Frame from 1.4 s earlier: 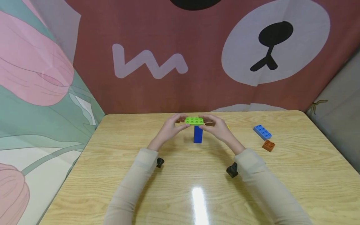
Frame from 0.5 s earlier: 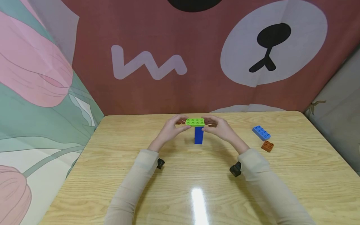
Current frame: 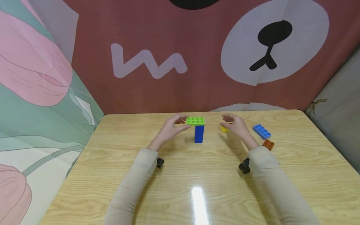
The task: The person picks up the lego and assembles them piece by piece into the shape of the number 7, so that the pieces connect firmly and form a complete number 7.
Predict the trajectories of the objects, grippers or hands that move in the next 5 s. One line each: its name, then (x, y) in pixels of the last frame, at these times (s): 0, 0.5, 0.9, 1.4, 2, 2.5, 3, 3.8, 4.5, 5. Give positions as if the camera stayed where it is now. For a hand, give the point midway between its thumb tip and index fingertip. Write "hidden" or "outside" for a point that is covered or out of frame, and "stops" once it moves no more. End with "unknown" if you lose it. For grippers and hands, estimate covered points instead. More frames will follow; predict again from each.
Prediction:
small yellow lego brick: (224, 129) (224, 129) (224, 128) (223, 129) (219, 115) (209, 109) (198, 110) (185, 116) (183, 119) (182, 119)
left hand: (191, 122) (191, 122) (191, 121) (190, 121) (190, 121) (190, 122) (189, 121) (178, 118) (180, 120) (182, 121)
right hand: (223, 119) (229, 126) (227, 128) (226, 129) (222, 116) (212, 111) (200, 112) (187, 117) (185, 120) (185, 121)

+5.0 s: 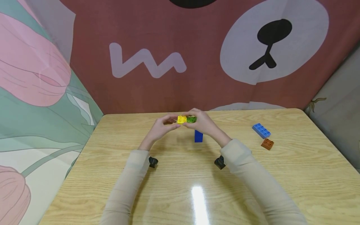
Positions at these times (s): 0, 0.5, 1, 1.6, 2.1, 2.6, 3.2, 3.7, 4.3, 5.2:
long light blue lego brick: (261, 131) (261, 131) (261, 131) (261, 131) (261, 130) (252, 117) (218, 105) (195, 112) (188, 116) (186, 117)
right hand: (184, 120) (189, 118) (219, 108) (258, 118) (265, 130) (256, 118) (222, 106) (199, 112) (192, 115) (189, 116)

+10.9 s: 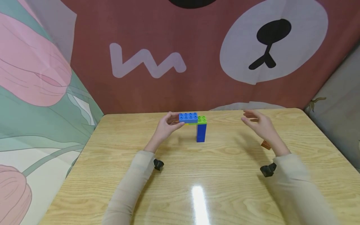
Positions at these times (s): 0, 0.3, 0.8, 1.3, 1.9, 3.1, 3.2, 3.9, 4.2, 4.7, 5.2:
small brown lego brick: (266, 145) (266, 145) (266, 145) (266, 144) (266, 142) (257, 124) (255, 123) (228, 112) (214, 112) (203, 116) (201, 117)
right hand: (244, 114) (258, 123) (266, 132) (267, 136) (267, 142) (259, 124) (258, 122) (231, 110) (217, 111) (205, 114) (204, 116)

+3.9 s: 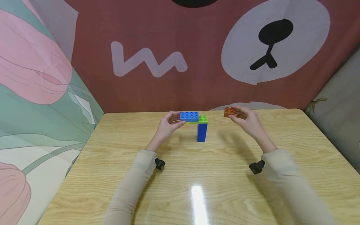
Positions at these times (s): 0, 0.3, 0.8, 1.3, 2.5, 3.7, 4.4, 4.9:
small brown lego brick: (229, 112) (216, 112) (204, 115) (203, 116) stops
right hand: (232, 110) (218, 110) (207, 114) (205, 115) (206, 115) (205, 119) stops

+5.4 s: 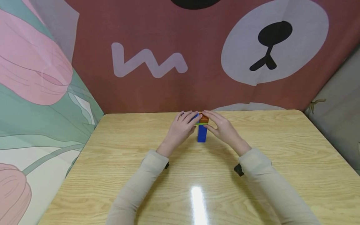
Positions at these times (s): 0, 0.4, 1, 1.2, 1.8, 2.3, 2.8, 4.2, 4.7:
dark blue lego column with lime green top plate: (202, 129) (202, 129) (202, 129) (202, 129) (203, 130) (203, 131) (203, 134) (203, 144) (203, 145)
small yellow lego brick: hidden hidden hidden hidden hidden (187, 123) (186, 124) (187, 135) (187, 136)
long light blue lego brick: (196, 116) (192, 118) (190, 117) (190, 117) (190, 117) (191, 116) (190, 119) (190, 130) (190, 131)
small brown lego brick: (204, 118) (204, 118) (204, 117) (204, 117) (204, 117) (204, 116) (203, 118) (202, 129) (202, 130)
left hand: (200, 121) (194, 117) (185, 118) (185, 117) (185, 116) (185, 117) (185, 118) (184, 130) (185, 131)
right hand: (205, 120) (205, 119) (207, 118) (207, 118) (208, 117) (208, 117) (208, 118) (207, 131) (207, 132)

